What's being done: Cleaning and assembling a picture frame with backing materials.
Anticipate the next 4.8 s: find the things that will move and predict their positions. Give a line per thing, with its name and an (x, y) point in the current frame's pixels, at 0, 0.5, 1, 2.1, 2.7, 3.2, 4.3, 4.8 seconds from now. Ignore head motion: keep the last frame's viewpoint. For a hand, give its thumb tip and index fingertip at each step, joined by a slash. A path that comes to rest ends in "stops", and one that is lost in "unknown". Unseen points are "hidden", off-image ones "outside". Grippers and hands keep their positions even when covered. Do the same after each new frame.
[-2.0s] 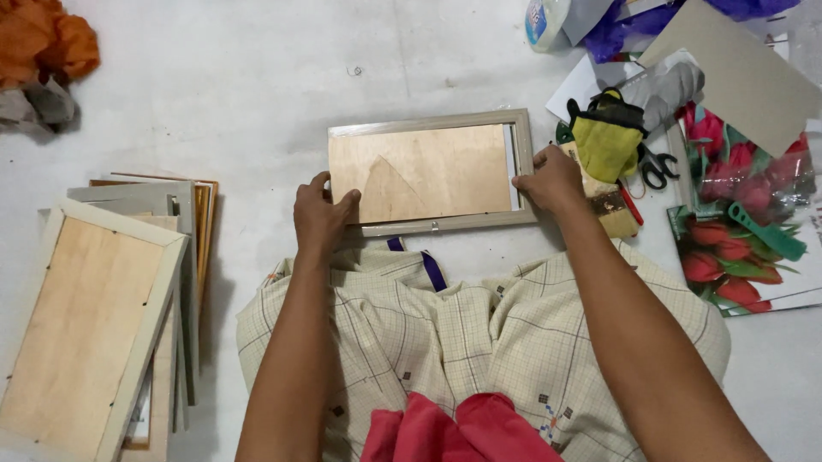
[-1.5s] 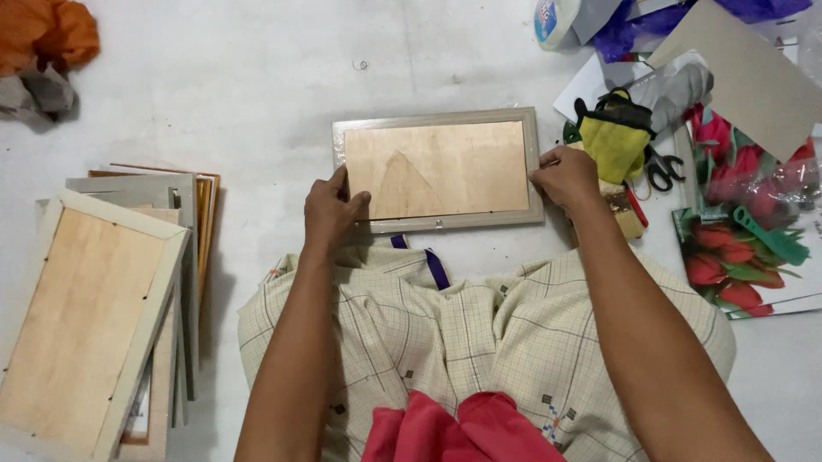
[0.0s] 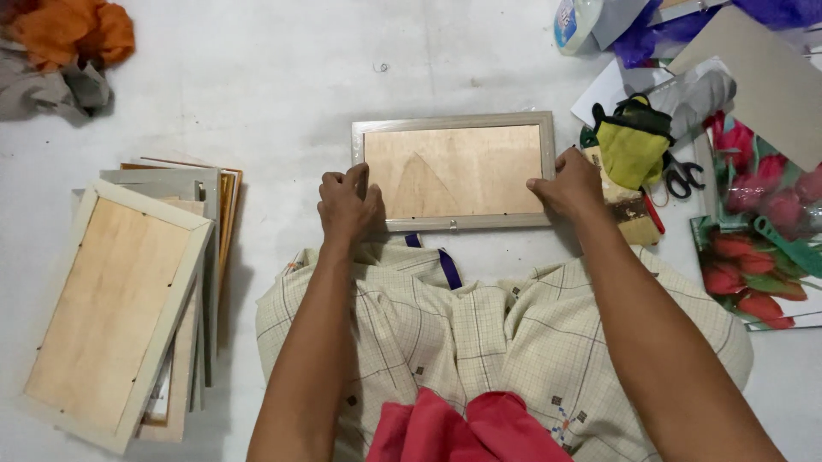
wide wooden paintbrush: (623, 205) (623, 205) (623, 205) (623, 205) (623, 205) (623, 205) (612, 207) (594, 178)
yellow cloth mask with black trim: (631, 146) (631, 146) (631, 146) (631, 146) (631, 146) (631, 146) (631, 146) (571, 144)
left hand: (376, 189)/(363, 169) (388, 195)/(365, 164) (390, 192)/(357, 180) (390, 199)/(361, 181) (396, 199)/(369, 166) (409, 210)/(392, 188) (381, 184)/(355, 163) (360, 175)/(347, 170)
right hand: (534, 183)/(558, 169) (532, 186)/(557, 170) (534, 184)/(560, 168) (563, 188)/(541, 165) (541, 182)/(535, 169) (504, 210)/(509, 203) (572, 165)/(582, 154) (609, 142)/(634, 141)

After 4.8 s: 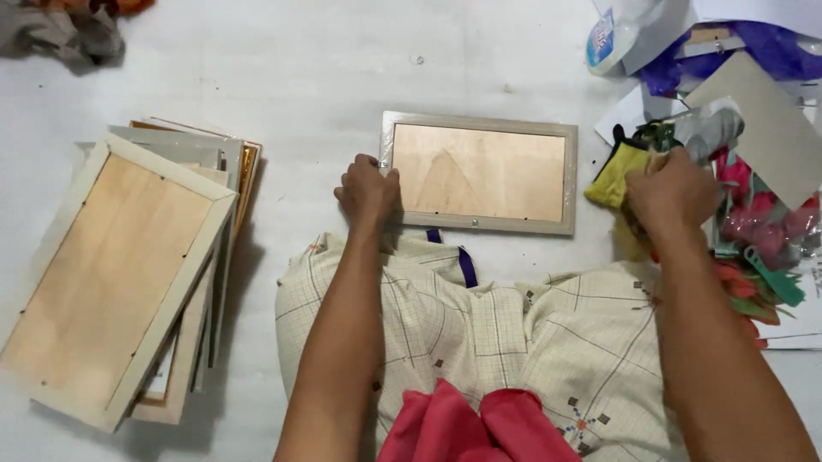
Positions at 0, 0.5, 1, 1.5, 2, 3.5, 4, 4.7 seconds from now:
black picture frame with grey back: (478, 173) (477, 174) (479, 182) (481, 177) (478, 174) (481, 178) (481, 179) (494, 190)
plywood backing board: (478, 173) (477, 174) (479, 182) (481, 181) (478, 174) (481, 178) (481, 179) (494, 193)
wide wooden paintbrush: (638, 205) (440, 164) (541, 153) (425, 121) (582, 135) (518, 153) (634, 156) (627, 205)
yellow cloth mask with black trim: (619, 171) (648, 176) stops
left hand: (392, 175)/(376, 168) (393, 176)/(376, 167) (396, 180)/(378, 172) (394, 175)/(376, 170) (395, 173)/(377, 167) (404, 175)/(380, 169) (395, 166)/(378, 169) (408, 173)/(399, 185)
right hand: (642, 173)/(664, 175) (447, 154)/(454, 145) (551, 143)/(553, 135) (436, 118)/(431, 111) (585, 116)/(581, 115) (530, 155)/(529, 142) (633, 203)/(622, 188) (573, 219)/(570, 216)

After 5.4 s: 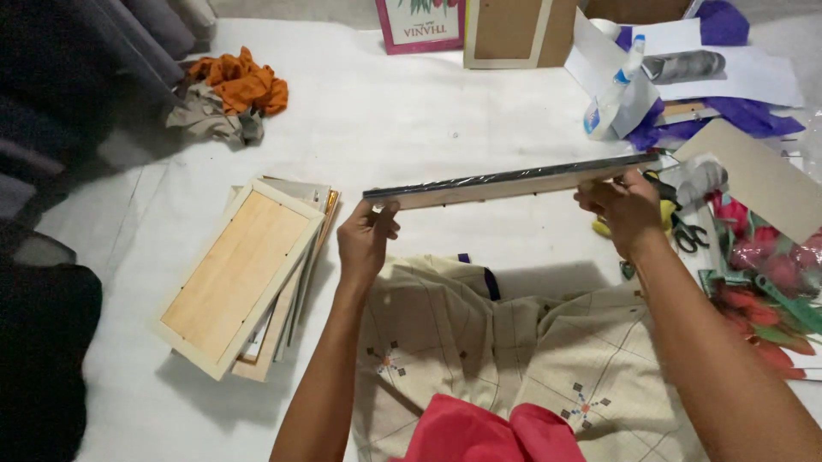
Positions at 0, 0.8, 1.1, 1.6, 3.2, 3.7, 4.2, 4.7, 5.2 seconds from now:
black picture frame with grey back: (507, 182) (362, 261) (235, 296) (217, 300) (221, 277) stops
left hand: (396, 204)/(395, 208) (240, 314)/(266, 323) (146, 381)/(175, 380) (144, 380)/(169, 379) unknown
right hand: (592, 181)/(598, 169) (429, 220)/(430, 184) (374, 224)/(377, 210) (455, 231)/(445, 233) (538, 214)/(537, 214) (561, 220)/(561, 216) (593, 208)/(587, 197) (591, 205)/(593, 197) (591, 206)/(600, 191)

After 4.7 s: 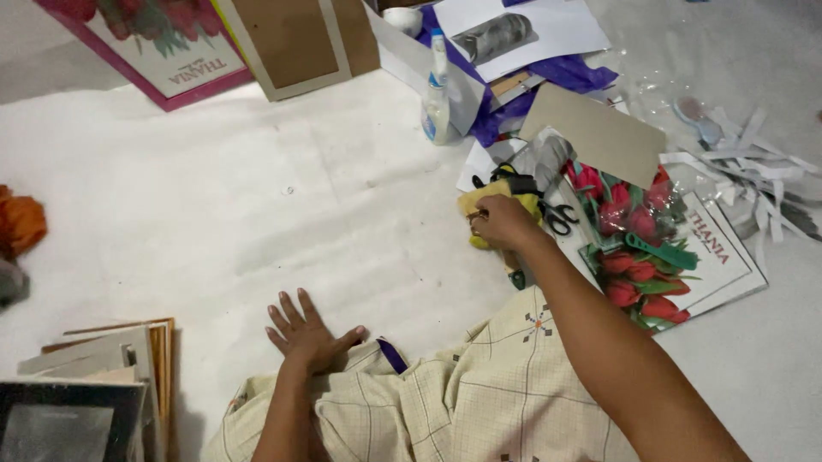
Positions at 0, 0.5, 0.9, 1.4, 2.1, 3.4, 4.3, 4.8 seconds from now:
wide wooden paintbrush: (492, 216) (492, 216) (492, 216) (492, 216) (492, 216) (483, 234) (509, 192) (428, 200)
yellow cloth mask with black trim: (518, 201) (518, 201) (518, 201) (518, 201) (518, 201) (518, 201) (516, 213) (464, 211)
left hand: (364, 329)/(301, 292) (365, 328)/(298, 290) (364, 331)/(299, 294) (361, 333)/(297, 295) (320, 311)/(277, 296) (301, 340)/(267, 330) (309, 336)/(277, 328) (314, 334)/(280, 326)
right hand: (476, 225)/(476, 211) (476, 228)/(480, 205) (468, 260)/(473, 238) (460, 266)/(465, 244) (476, 281)/(477, 238) (492, 240)/(507, 236) (501, 230)/(511, 229) (457, 256)/(460, 248)

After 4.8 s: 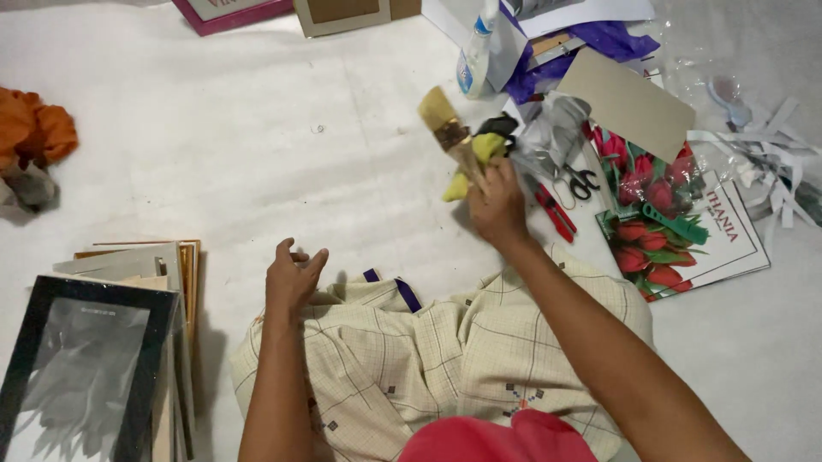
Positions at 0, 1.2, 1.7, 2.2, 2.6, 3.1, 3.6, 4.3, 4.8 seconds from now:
wide wooden paintbrush: (452, 136) (467, 176) (519, 195) stops
yellow cloth mask with black trim: (483, 157) (570, 176) stops
pink picture frame with black back: (234, 13) (234, 13) (234, 13) (234, 13) outside outside (177, 68) (369, 274) (353, 247)
left hand: (327, 252)/(292, 245) (328, 257)/(296, 245) (310, 228)/(280, 203) outside outside outside (170, 122)/(176, 119) (323, 291)/(317, 299) (257, 267)/(252, 262)
right hand: (477, 188)/(481, 180) (498, 232)/(491, 186) (415, 252)/(415, 210) (364, 216)/(342, 184) (348, 187)/(333, 171) (366, 198)/(344, 167) (420, 230)/(399, 212) (487, 248)/(486, 248) (458, 248)/(457, 237)

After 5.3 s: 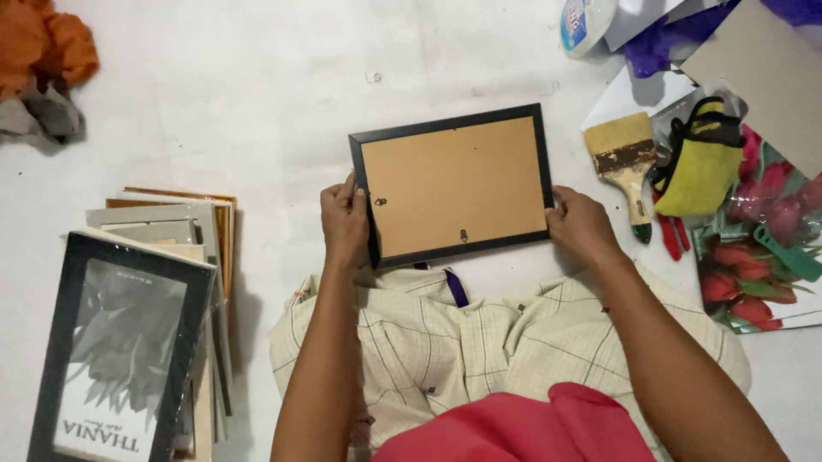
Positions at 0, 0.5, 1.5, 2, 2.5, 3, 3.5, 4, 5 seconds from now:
left hand: (359, 193)/(352, 173) (370, 198)/(355, 184) (358, 173)/(374, 182) (361, 175)/(374, 185) (360, 176)/(374, 189) (377, 195)/(357, 189) stops
right hand: (551, 213)/(552, 194) (539, 201)/(553, 199) (549, 204)/(559, 195) (548, 209)/(557, 199) (549, 208)/(558, 198) (550, 215)/(557, 203) (468, 250)/(469, 239) (463, 243)/(472, 240) (465, 241)/(474, 259)

